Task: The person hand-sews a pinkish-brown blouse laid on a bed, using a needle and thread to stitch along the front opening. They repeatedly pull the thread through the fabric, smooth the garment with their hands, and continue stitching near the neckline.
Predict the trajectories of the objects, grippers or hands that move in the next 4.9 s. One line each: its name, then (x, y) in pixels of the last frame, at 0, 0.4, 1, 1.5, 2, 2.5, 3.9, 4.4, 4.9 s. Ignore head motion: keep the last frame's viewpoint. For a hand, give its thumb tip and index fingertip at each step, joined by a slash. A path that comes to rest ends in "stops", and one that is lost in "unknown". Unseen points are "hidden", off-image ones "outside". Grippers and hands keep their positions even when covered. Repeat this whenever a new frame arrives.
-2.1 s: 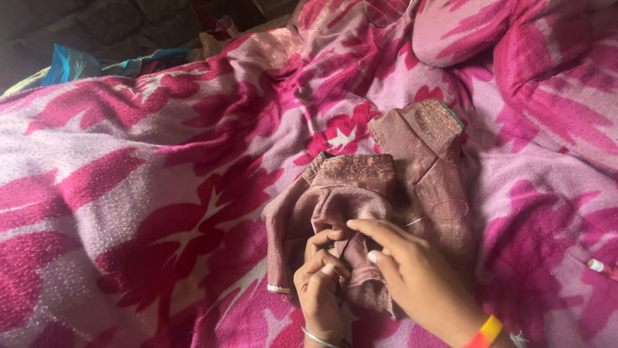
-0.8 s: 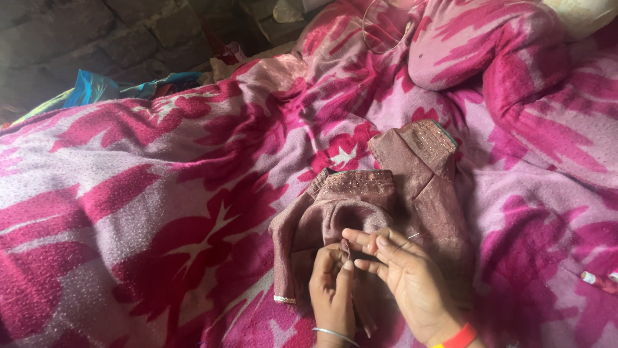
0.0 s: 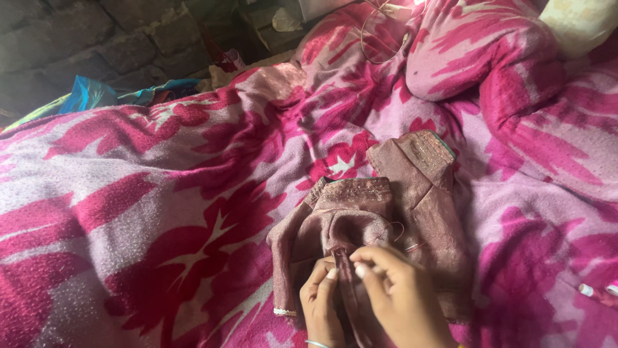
pinkish-brown blouse: (372, 242) (368, 242) (370, 243) (368, 240) (357, 236) (353, 238) (359, 239) (355, 238) (353, 233)
left hand: (333, 273)/(344, 270) (352, 278)/(346, 273) (315, 229)/(323, 215) (331, 174)/(328, 169) (289, 175)/(288, 164) (268, 180)/(266, 138) (309, 179)/(320, 167) (323, 261)/(303, 206) (315, 258)/(276, 208)
right hand: (359, 267)/(354, 253) (352, 282)/(351, 258) (393, 281)/(385, 244) (402, 267)/(387, 247) (378, 278)/(374, 230) (364, 271)/(359, 229) (329, 311)/(321, 269) (325, 307)/(328, 269) (330, 240)/(315, 229)

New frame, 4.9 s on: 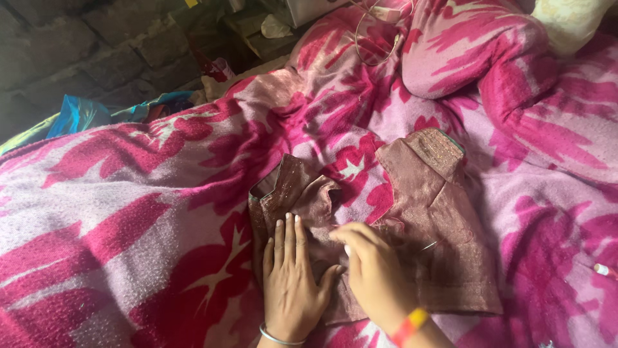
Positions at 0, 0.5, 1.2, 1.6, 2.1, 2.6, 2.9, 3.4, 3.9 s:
left hand: (337, 267)/(292, 219) (316, 256)/(280, 222) (292, 215)/(274, 185) (316, 188)/(301, 191) (289, 170)/(294, 177) (262, 148)/(254, 147) (276, 187)/(261, 190) (255, 186)/(245, 176) (311, 228)/(317, 189)
right hand: (352, 247)/(335, 237) (345, 234)/(331, 211) (312, 251)/(307, 231) (292, 263)/(298, 235) (290, 264)/(292, 219) (280, 272)/(287, 217) (280, 274)/(284, 218) (284, 279)/(280, 226) (290, 278)/(289, 237)

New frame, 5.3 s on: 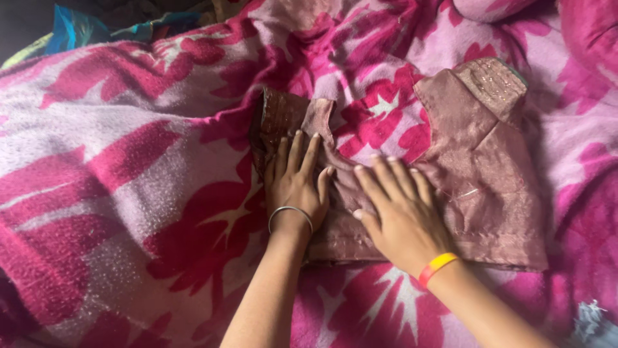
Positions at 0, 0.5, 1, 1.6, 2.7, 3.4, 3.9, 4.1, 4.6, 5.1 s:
pinkish-brown blouse: (398, 186) (389, 190) (391, 187) (387, 191) (393, 186) stops
left hand: (327, 171)/(314, 134) (340, 203)/(340, 160) (367, 199)/(360, 159) (332, 216)/(316, 175) (384, 216)/(390, 201) (356, 200)/(363, 215) (360, 200)/(366, 213) (372, 205)/(390, 207) (406, 232)/(398, 216) (394, 227)/(379, 209)
right hand: (360, 210)/(363, 166) (372, 200)/(378, 164) (384, 200)/(376, 170) (406, 190)/(399, 162) (429, 215)/(418, 190) (407, 234)/(417, 234) (506, 199)/(497, 189) (500, 197)/(494, 182) (467, 199)/(467, 196) (470, 197)/(471, 195)

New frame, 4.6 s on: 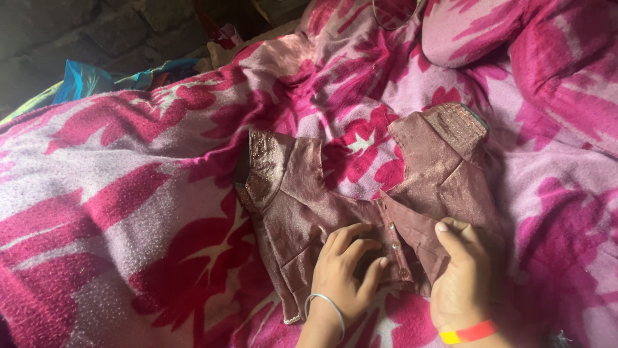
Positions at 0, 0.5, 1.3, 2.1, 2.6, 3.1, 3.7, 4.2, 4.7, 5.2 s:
left hand: (384, 261)/(377, 246) (373, 256)/(359, 239) (293, 228)/(307, 212) (340, 239)/(350, 221) (355, 242)/(363, 221) (359, 247)/(369, 223) (356, 284)/(370, 234) (300, 276)/(306, 240) (278, 300)/(299, 249) (351, 238)/(333, 192)
right hand: (444, 228)/(443, 224) (446, 225)/(447, 223) (398, 241)/(397, 238) (406, 222)/(408, 222) (405, 235)/(405, 233) (462, 189)/(456, 188) (401, 229)/(395, 215) (379, 262)/(374, 227) (368, 278)/(364, 226) (372, 283)/(366, 230)

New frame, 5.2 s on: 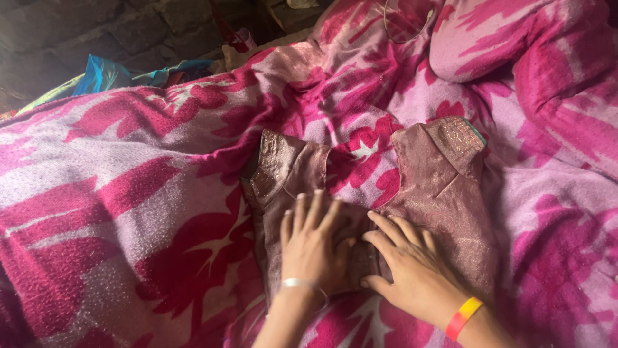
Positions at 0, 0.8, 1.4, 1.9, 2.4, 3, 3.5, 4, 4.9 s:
pinkish-brown blouse: (371, 222) (368, 222) (359, 224) (359, 225) (360, 229) (351, 228) (354, 226) (361, 228) (361, 228)
left hand: (349, 240)/(335, 195) (323, 246)/(305, 185) (304, 226)/(300, 192) (301, 230)/(300, 191) (290, 224)/(304, 196) (363, 260)/(353, 216) (364, 269)/(354, 219) (364, 270)/(353, 222) (363, 267)/(353, 243)
right hand: (367, 285)/(365, 233) (363, 273)/(364, 235) (361, 267)/(364, 242) (368, 262)/(369, 225) (367, 264)/(368, 227) (373, 260)/(370, 226) (372, 259)/(370, 225) (377, 255)/(371, 224) (377, 255)/(374, 221)

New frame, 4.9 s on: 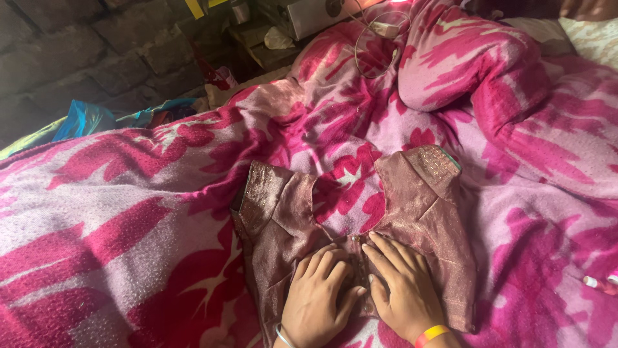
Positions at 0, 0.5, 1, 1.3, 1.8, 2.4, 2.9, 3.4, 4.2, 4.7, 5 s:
left hand: (363, 291)/(351, 269) (376, 305)/(352, 245) (371, 298)/(355, 247) (372, 296)/(355, 247) (377, 297)/(354, 242) (377, 298)/(350, 238) (354, 245)/(347, 240) (348, 242)/(346, 237) (364, 287)/(350, 238) (373, 310)/(351, 240) (368, 287)/(357, 245)
right hand: (374, 278)/(367, 244) (377, 278)/(368, 245) (374, 277)/(369, 246) (368, 281)/(367, 250) (373, 274)/(366, 256) (371, 279)/(367, 259) (370, 278)/(369, 260) (370, 279)/(369, 262) (361, 282)/(364, 253) (357, 287)/(367, 248) (363, 285)/(368, 246)

